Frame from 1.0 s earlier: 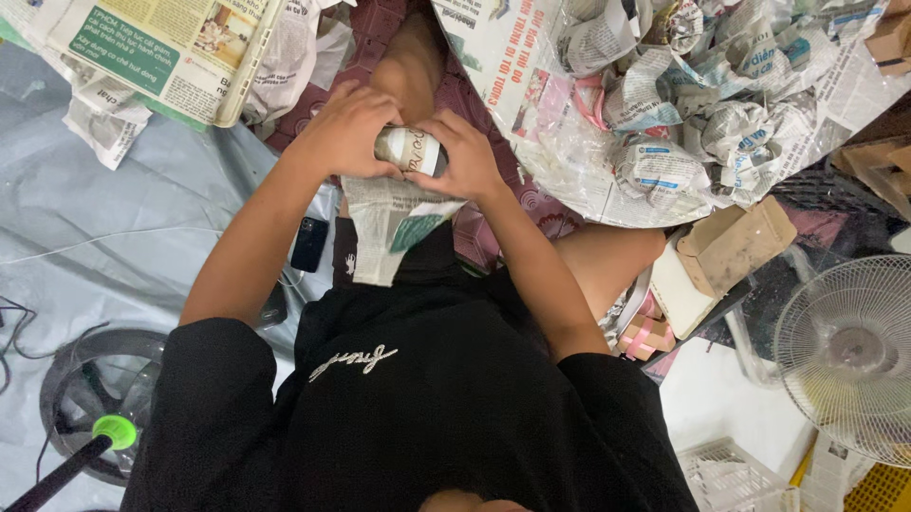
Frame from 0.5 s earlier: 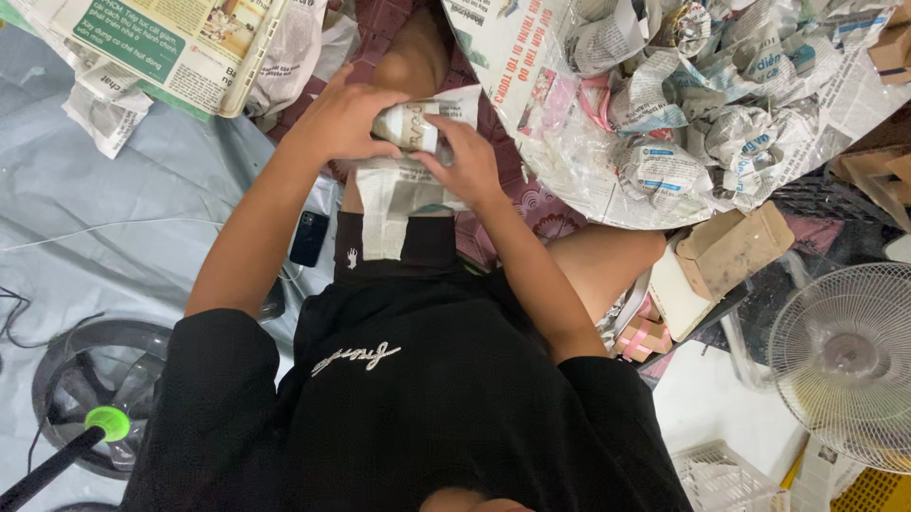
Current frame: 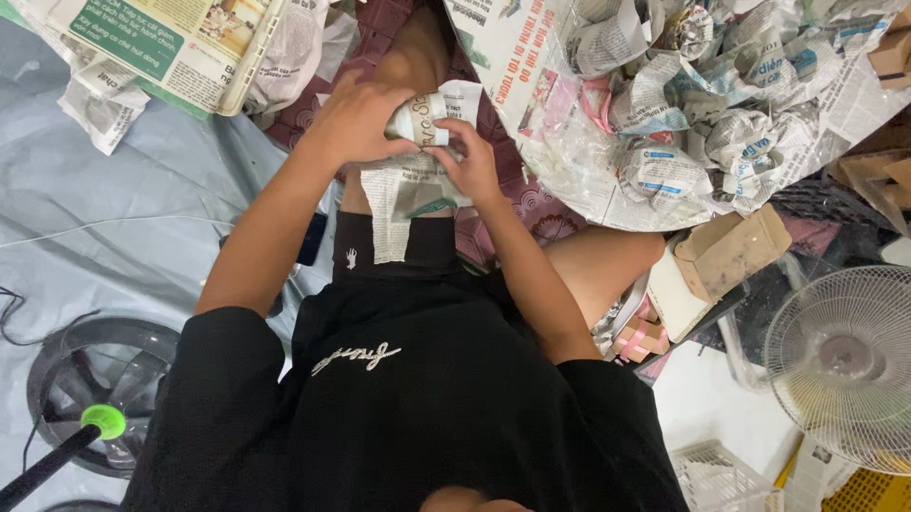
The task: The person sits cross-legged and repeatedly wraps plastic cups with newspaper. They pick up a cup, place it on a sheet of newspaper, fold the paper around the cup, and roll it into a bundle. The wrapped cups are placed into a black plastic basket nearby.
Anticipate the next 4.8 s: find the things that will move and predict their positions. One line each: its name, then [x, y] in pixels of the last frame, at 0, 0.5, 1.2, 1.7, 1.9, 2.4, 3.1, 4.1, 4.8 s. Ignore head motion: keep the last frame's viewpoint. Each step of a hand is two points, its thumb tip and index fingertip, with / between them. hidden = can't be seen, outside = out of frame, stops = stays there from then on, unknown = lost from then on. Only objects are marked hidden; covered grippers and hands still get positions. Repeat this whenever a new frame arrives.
newspaper wrapping sheet with yellowish patch: [410, 182] [401, 161] [407, 149] [410, 153] [407, 158] [399, 166] [403, 194] [371, 198] [464, 233]
left hand: [412, 151]/[411, 94] [392, 130]/[405, 75] [399, 155]/[402, 116] [397, 165]/[397, 144] [393, 172]/[396, 118] [381, 179]/[383, 137] [380, 208]/[380, 179] [377, 239]/[373, 181] [458, 276]/[492, 221]
right hand: [427, 152]/[437, 122] [415, 137]/[414, 70] [425, 153]/[415, 126] [417, 170]/[404, 116] [411, 176]/[400, 122] [403, 189]/[396, 139] [402, 225]/[399, 176] [403, 237]/[390, 213] [462, 271]/[497, 221]

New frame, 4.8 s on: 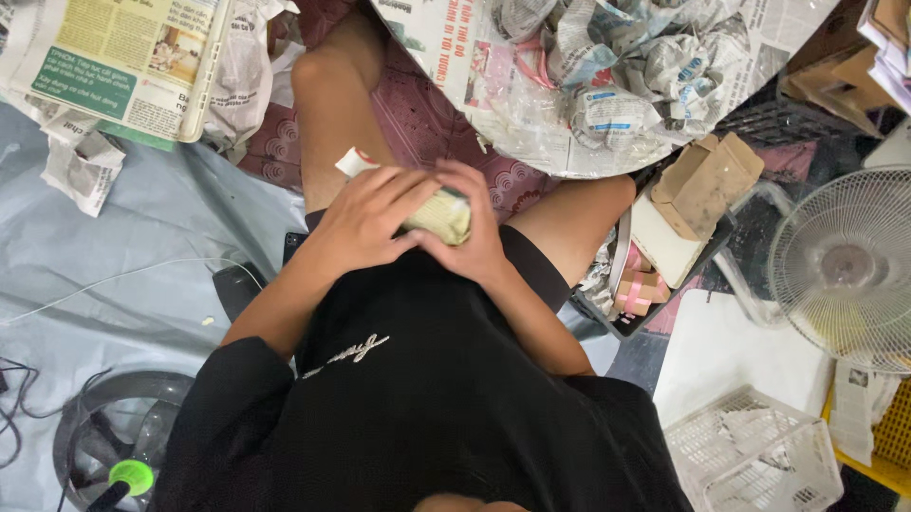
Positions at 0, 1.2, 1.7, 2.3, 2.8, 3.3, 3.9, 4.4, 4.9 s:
newspaper wrapping sheet with yellowish patch: [431, 210] [540, 105] outside outside outside stops
left hand: [422, 242]/[438, 179] [524, 69]/[547, 76] outside outside outside outside outside outside unknown
right hand: [423, 235]/[445, 180] [552, 102]/[607, 57] outside outside outside [375, 17]/outside outside [345, 9]/outside [341, 11]/outside

